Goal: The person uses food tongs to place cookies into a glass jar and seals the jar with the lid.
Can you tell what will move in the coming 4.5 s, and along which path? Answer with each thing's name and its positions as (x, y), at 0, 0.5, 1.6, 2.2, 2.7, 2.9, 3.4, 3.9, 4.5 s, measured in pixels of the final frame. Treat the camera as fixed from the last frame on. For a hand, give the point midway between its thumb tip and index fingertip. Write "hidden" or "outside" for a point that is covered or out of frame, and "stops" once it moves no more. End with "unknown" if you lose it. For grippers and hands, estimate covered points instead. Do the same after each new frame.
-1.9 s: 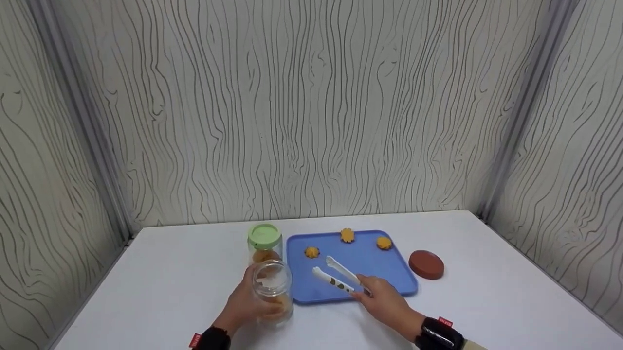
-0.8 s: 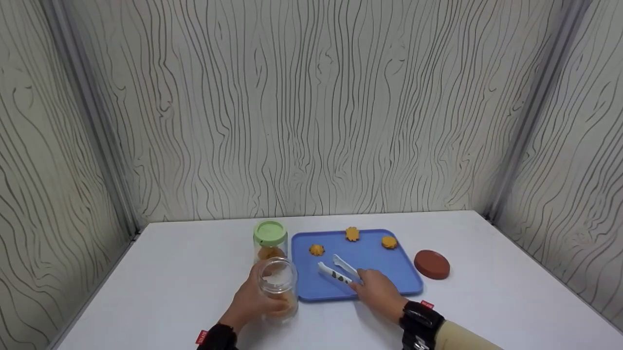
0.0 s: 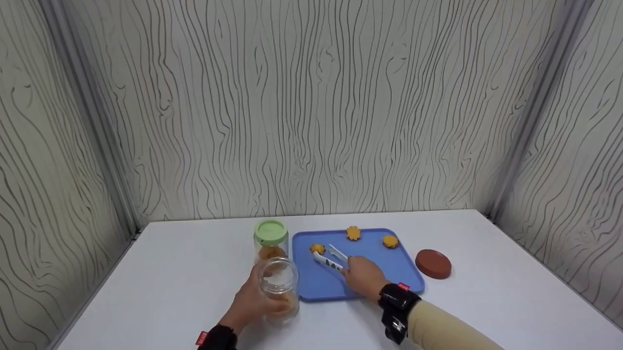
white food tongs: (334, 260) (328, 255) (335, 258) (341, 259) (344, 259) (347, 259) (350, 260) (351, 262) (344, 266)
orange flower-shaped cookie: (317, 249) (317, 249) (321, 251) (325, 251) (327, 249) (328, 249) (330, 249) (328, 249) (320, 252)
right hand: (351, 280) (346, 276) (352, 277) (359, 276) (365, 275) (367, 276) (371, 277) (372, 280) (366, 283)

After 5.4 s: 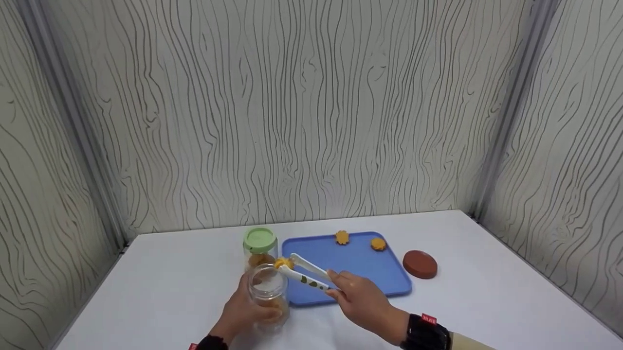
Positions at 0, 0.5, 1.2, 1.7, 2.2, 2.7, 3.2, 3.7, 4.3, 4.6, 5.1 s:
white food tongs: (311, 275) (298, 279) (290, 279) (302, 278) (314, 277) (322, 278) (333, 276) (347, 276) (353, 278) (361, 277) (371, 274)
orange flower-shaped cookie: (283, 264) (271, 268) hidden hidden hidden hidden hidden hidden hidden hidden hidden
right hand: (333, 289) (321, 291) (314, 292) (326, 292) (336, 292) (344, 294) (354, 294) (369, 293) (375, 295) (383, 295) (393, 293)

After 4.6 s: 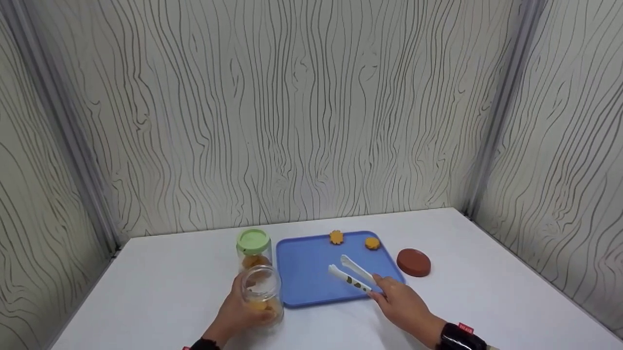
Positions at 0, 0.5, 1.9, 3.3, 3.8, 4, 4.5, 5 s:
white food tongs: (355, 276) (365, 274) (382, 257) (382, 249) (383, 249) (383, 250) (379, 256) (367, 256)
orange flower-shaped cookie: (372, 243) (372, 243) (372, 243) (372, 238) (372, 235) (371, 236) (364, 239) (350, 239)
right hand: (377, 294) (387, 292) (400, 274) (399, 270) (404, 271) (405, 272) (398, 275) (388, 275)

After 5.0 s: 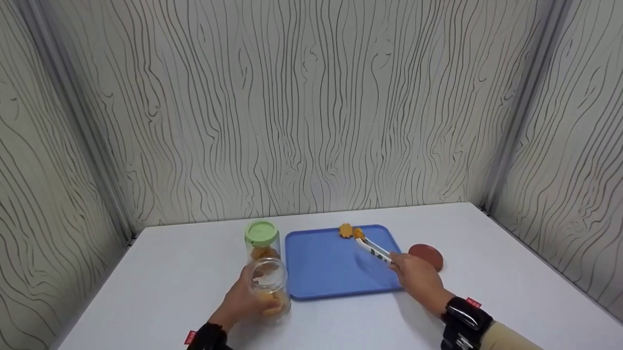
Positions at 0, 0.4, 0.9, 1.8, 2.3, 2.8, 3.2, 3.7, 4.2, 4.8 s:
white food tongs: (377, 251) (366, 254) (362, 256) (348, 259) (343, 260) (335, 263) (326, 265) (316, 268) (308, 271) (299, 275)
orange flower-shaped cookie: (358, 234) (346, 235) (341, 238) (326, 241) (318, 241) (309, 245) (301, 246) (290, 250) (280, 254) (271, 257)
right hand: (397, 271) (387, 273) (383, 275) (370, 277) (365, 278) (357, 280) (349, 282) (340, 285) (332, 288) (322, 290)

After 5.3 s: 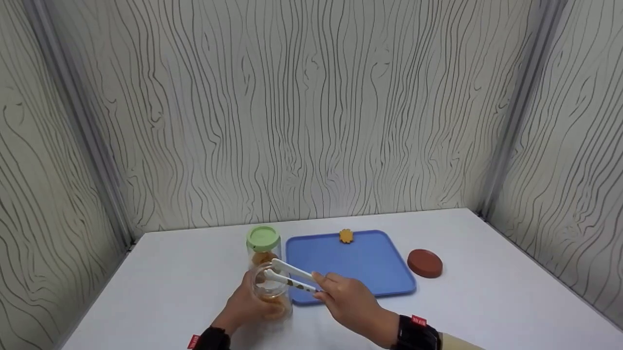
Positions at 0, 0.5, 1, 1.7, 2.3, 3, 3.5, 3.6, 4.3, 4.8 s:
white food tongs: (295, 278) (306, 277) (318, 277) (329, 275) (336, 273) (342, 271) (346, 270) (346, 269) (350, 266) (355, 265)
right hand: (320, 293) (330, 292) (341, 294) (353, 292) (358, 290) (364, 289) (367, 287) (367, 286) (370, 285) (375, 284)

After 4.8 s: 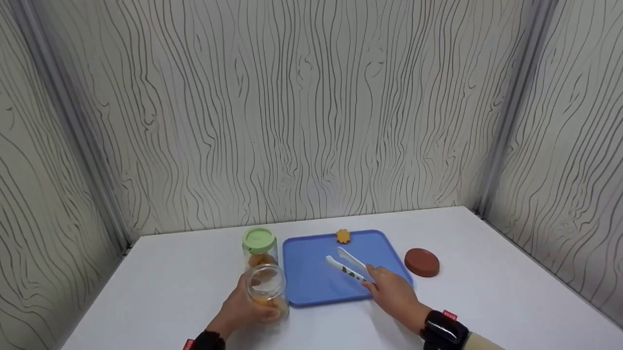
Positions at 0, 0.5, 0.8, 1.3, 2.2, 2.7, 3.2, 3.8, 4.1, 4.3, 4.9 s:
white food tongs: (351, 265) (355, 265) (356, 264) (357, 261) (356, 253) (354, 253) (352, 249) (350, 246) (350, 245) (351, 245) (355, 250)
right hand: (371, 284) (375, 283) (376, 282) (374, 281) (372, 276) (370, 276) (366, 272) (364, 267) (365, 267) (365, 266) (371, 273)

